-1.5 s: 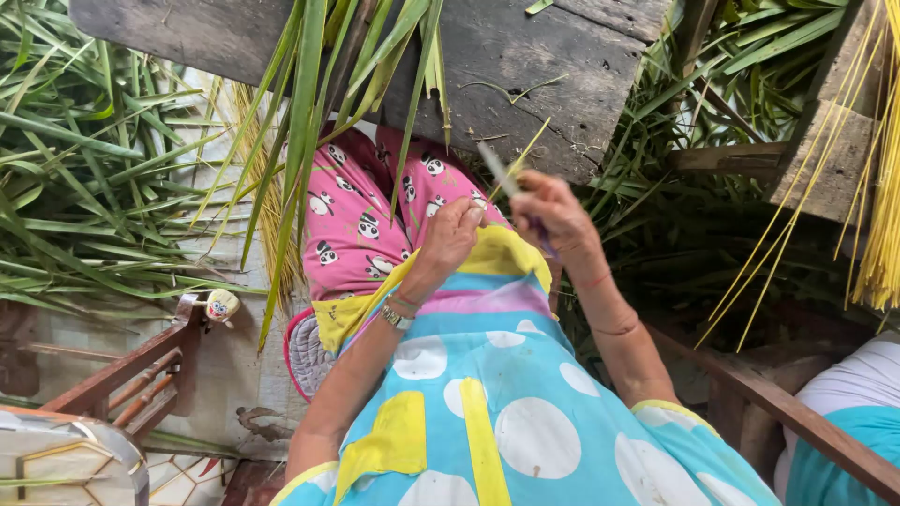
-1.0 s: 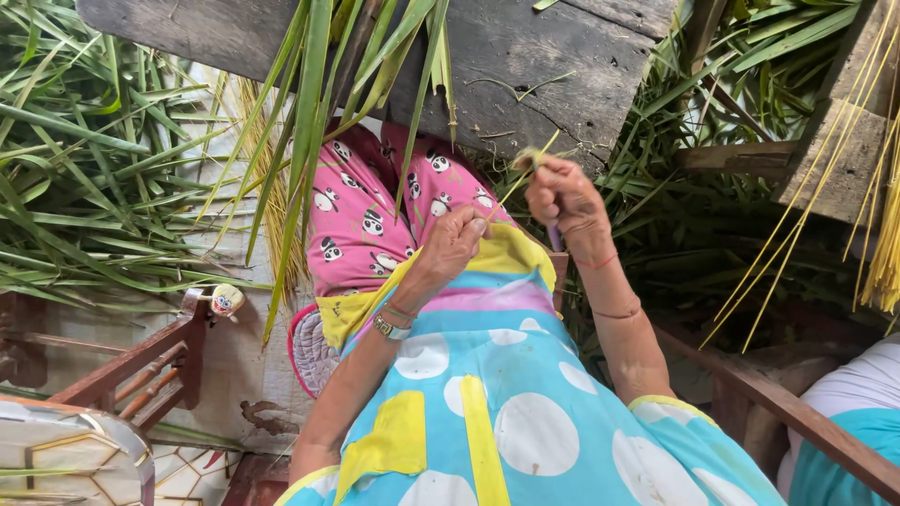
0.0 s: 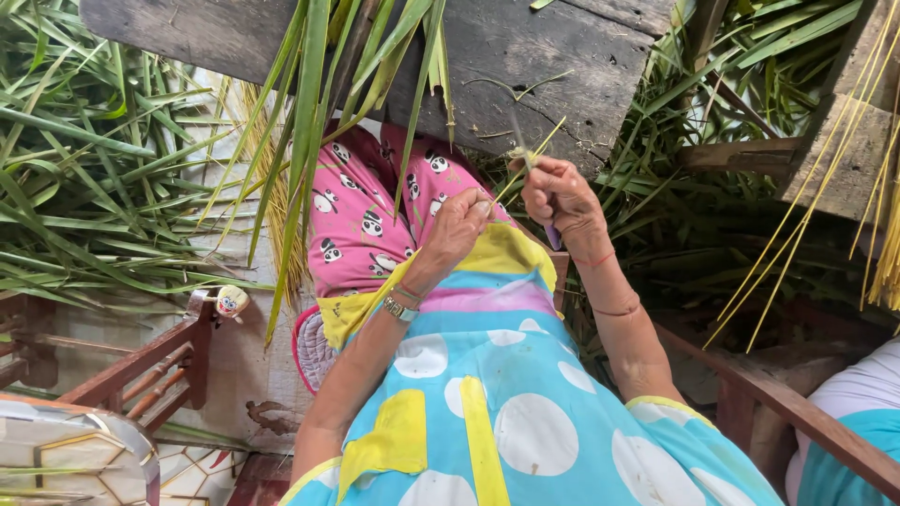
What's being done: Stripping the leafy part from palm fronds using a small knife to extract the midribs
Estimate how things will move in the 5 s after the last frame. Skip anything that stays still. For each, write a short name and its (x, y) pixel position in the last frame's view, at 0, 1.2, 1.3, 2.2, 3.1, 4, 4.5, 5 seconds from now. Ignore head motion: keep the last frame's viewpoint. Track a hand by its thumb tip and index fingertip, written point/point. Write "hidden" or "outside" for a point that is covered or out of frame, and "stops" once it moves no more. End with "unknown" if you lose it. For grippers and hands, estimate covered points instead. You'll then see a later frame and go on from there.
small knife with purple handle: (534, 176) (560, 174) (572, 156) (583, 167) (580, 167) (568, 134) stops
thin yellow palm midrib: (523, 169) (536, 150) (538, 154) (540, 169) (538, 173) (323, 138) (73, 366) (131, 484)
left hand: (486, 206)/(496, 214) (500, 179)/(498, 189) (501, 184)/(500, 194) (502, 203)/(509, 212) (494, 207)/(504, 217) (290, 215)/(308, 207) outside/(99, 351) outside
right hand: (528, 174)/(527, 167) (554, 148)/(550, 128) (566, 138)/(560, 122) (584, 127)/(574, 118) (580, 138)/(577, 124) (562, 124)/(558, 121) stops

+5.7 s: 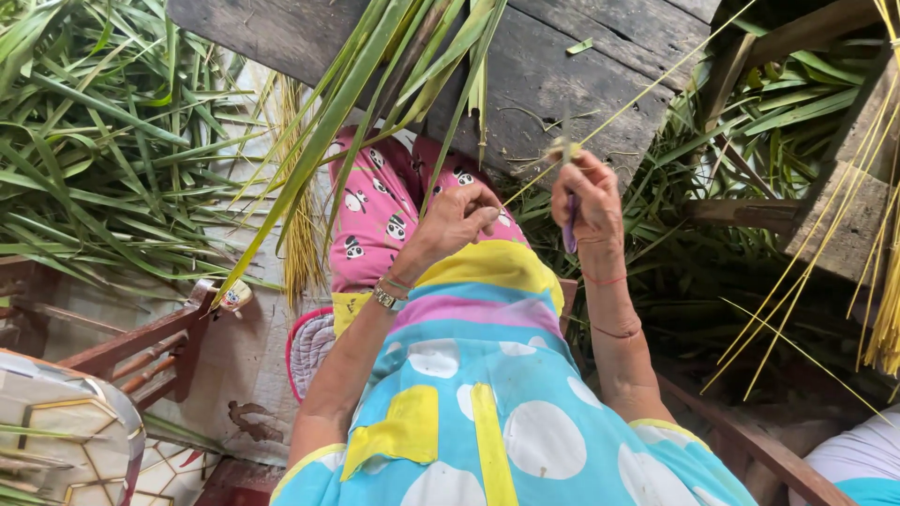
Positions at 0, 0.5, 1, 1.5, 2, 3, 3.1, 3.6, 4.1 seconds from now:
small knife with purple handle: (568, 183) (536, 192) (556, 185) (563, 184) (598, 179) (598, 168) stops
thin yellow palm midrib: (598, 131) (591, 131) (566, 146) (538, 158) (471, 178) (198, 213) (215, 220) hidden hidden
green palm leaflet with midrib: (335, 119) (335, 119) (335, 119) (335, 119) (335, 119) (335, 119) (335, 119) (355, 98) (369, 103)
left hand: (498, 212)/(503, 210) (494, 202)/(496, 202) (459, 228)/(459, 227) (398, 251)/(401, 251) (305, 258)/(307, 265) (205, 277)/(212, 274) (215, 277)/(221, 274) (261, 237)/(277, 268) (319, 245)/(304, 233)
right hand: (562, 168)/(553, 152) (532, 188)/(522, 172) (556, 165)/(541, 148) (566, 148)/(562, 139) (609, 139)/(600, 126) (592, 151)/(596, 160) (591, 149)/(594, 158) (590, 151)/(585, 150) (587, 150)/(585, 147)

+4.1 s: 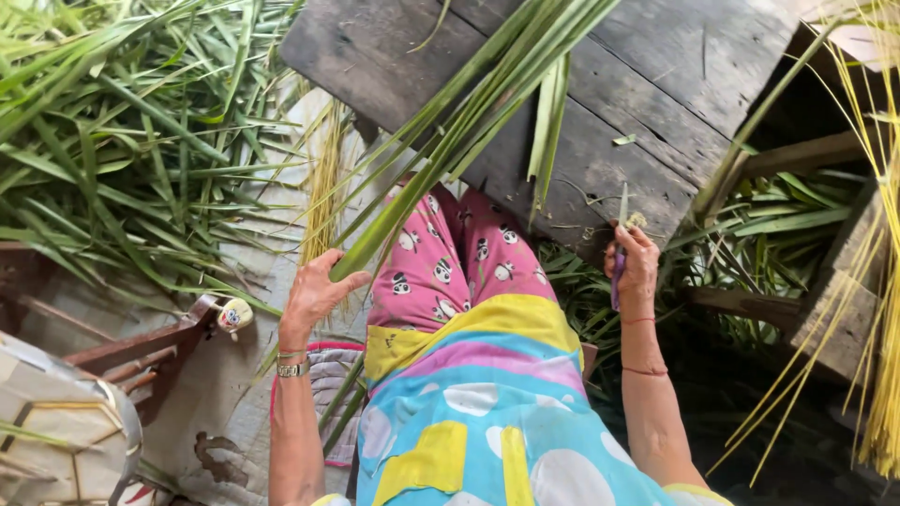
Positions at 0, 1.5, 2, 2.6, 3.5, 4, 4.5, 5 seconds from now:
small knife with purple handle: (620, 242) (615, 236) (739, 232) (743, 295) (604, 299) (587, 302) stops
green palm leaflet with midrib: (443, 155) (577, 275) (753, 393) (810, 288) (693, 208) (674, 215) stops
left hand: (365, 275)/(349, 262) (495, 428)/(475, 416) (599, 406)/(605, 360) (530, 314)/(538, 296) (570, 258)/(569, 265) stops
right hand: (617, 226)/(615, 223) (588, 227)/(623, 211) (722, 245)/(718, 237) (740, 286)/(737, 286) (600, 312)/(594, 315) (586, 314)/(578, 311) stops

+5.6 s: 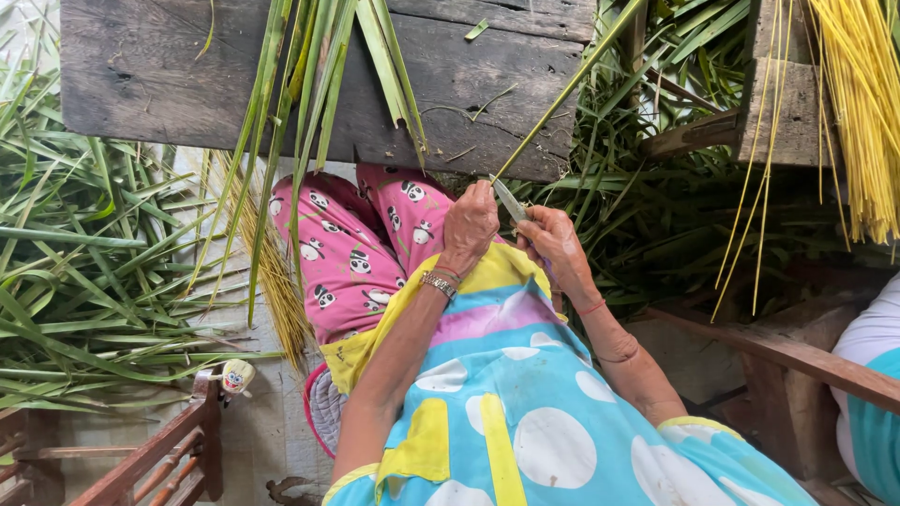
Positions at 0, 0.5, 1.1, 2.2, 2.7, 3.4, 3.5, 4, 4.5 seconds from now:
small knife with purple handle: (519, 215) (512, 189) (541, 168) (532, 136) (571, 105) (648, 99) (648, 101) (670, 121) (533, 172)
green palm leaflet with midrib: (565, 91) (567, 77) (610, 30) (562, 72) (540, 109) (484, 143) (479, 129) (445, 155) (476, 90)
left hand: (490, 190)/(490, 194) (494, 187)/(491, 184) (502, 169)/(499, 172) (490, 160)/(483, 164) (441, 209)/(438, 217) (332, 247)/(333, 262) (329, 241)/(333, 252) (264, 225)/(280, 220) (469, 177)/(486, 181)
right hand: (521, 227)/(515, 226) (510, 201)/(513, 197) (536, 179)/(537, 165) (522, 147)/(532, 128) (568, 112)/(576, 89) (636, 96)/(651, 83) (636, 100)/(649, 85) (664, 111)/(679, 101) (514, 194)/(514, 191)

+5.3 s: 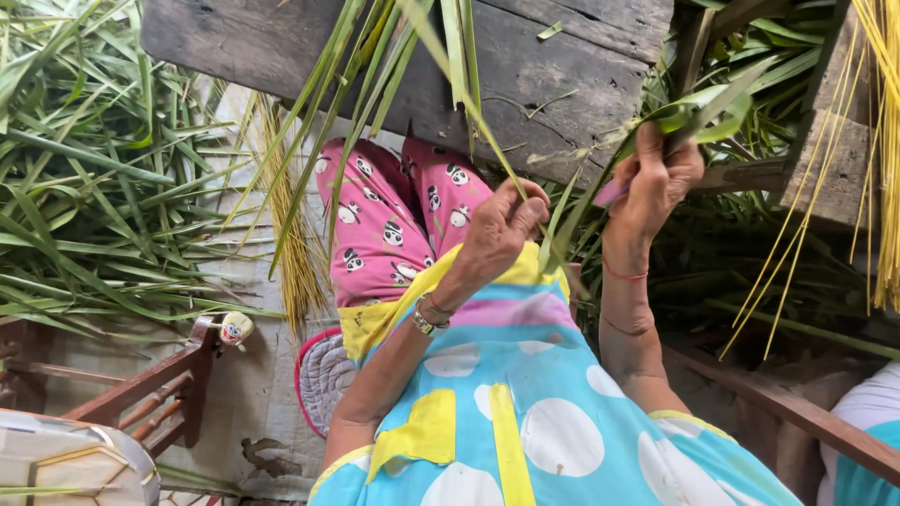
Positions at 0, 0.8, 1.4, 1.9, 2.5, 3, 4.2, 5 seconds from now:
small knife with purple handle: (626, 180) (678, 199) (645, 217) (612, 184) (506, 205) (496, 198) (503, 176) (477, 180)
green palm leaflet with midrib: (464, 98) (371, 287) (531, 128) (519, 135) (529, 129) (528, 125) (520, 123) (503, 121)
curled green leaf strip: (675, 119) (655, 203) hidden hidden hidden hidden hidden hidden
left hand: (543, 199)/(549, 201) (540, 260)/(550, 261) (512, 210)/(519, 219) (497, 232)/(508, 238) (498, 203)/(501, 207) (489, 205)/(493, 205) (480, 207)/(483, 202) (455, 219)/(461, 224)
right hand: (645, 122)/(647, 143) (675, 194)/(678, 196) (638, 221)/(643, 221) (607, 196)/(612, 184) (515, 218)/(509, 198) (504, 217)/(501, 196) (500, 178)/(496, 165) (480, 187)/(477, 177)

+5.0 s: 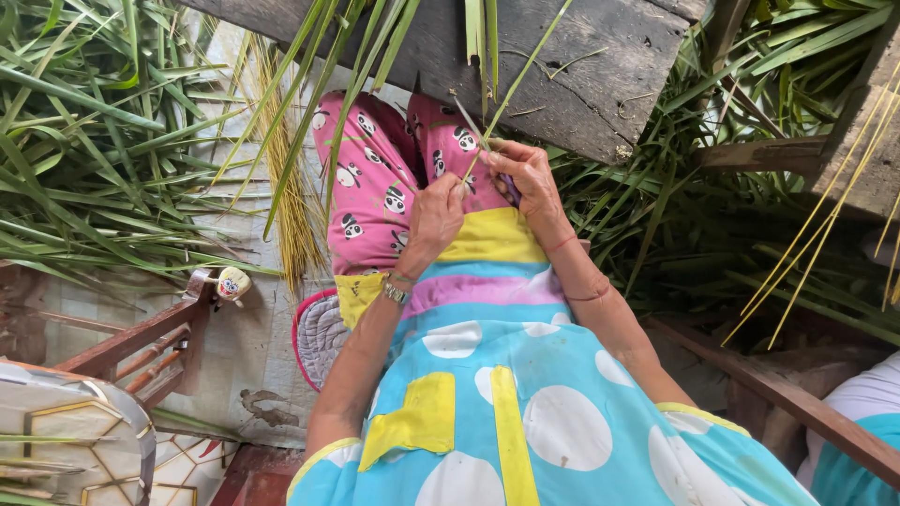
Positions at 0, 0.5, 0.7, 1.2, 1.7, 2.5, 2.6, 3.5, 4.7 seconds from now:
small knife with purple handle: (485, 146) (487, 148) (486, 149) (490, 150) (487, 149) (501, 156) (503, 159) (506, 157) (586, 187)
green palm leaflet with midrib: (517, 82) (522, 92) (531, 82) (515, 104) (519, 85) (522, 78) (523, 86) (502, 125) (606, 90)
left hand: (459, 187)/(465, 193) (433, 200)/(439, 207) (464, 166)/(469, 170) (421, 231)/(425, 239) (464, 178)/(469, 184) (472, 173)/(476, 179) (464, 191)/(466, 200) (480, 206)/(483, 209) (542, 147)/(541, 151)
right hand: (487, 155)/(485, 143) (488, 153)/(486, 143) (488, 159)/(487, 149) (491, 156)/(490, 146) (490, 158)/(488, 147) (495, 156)/(493, 143) (498, 153)/(496, 142) (501, 154)/(498, 139) (578, 171)/(573, 135)

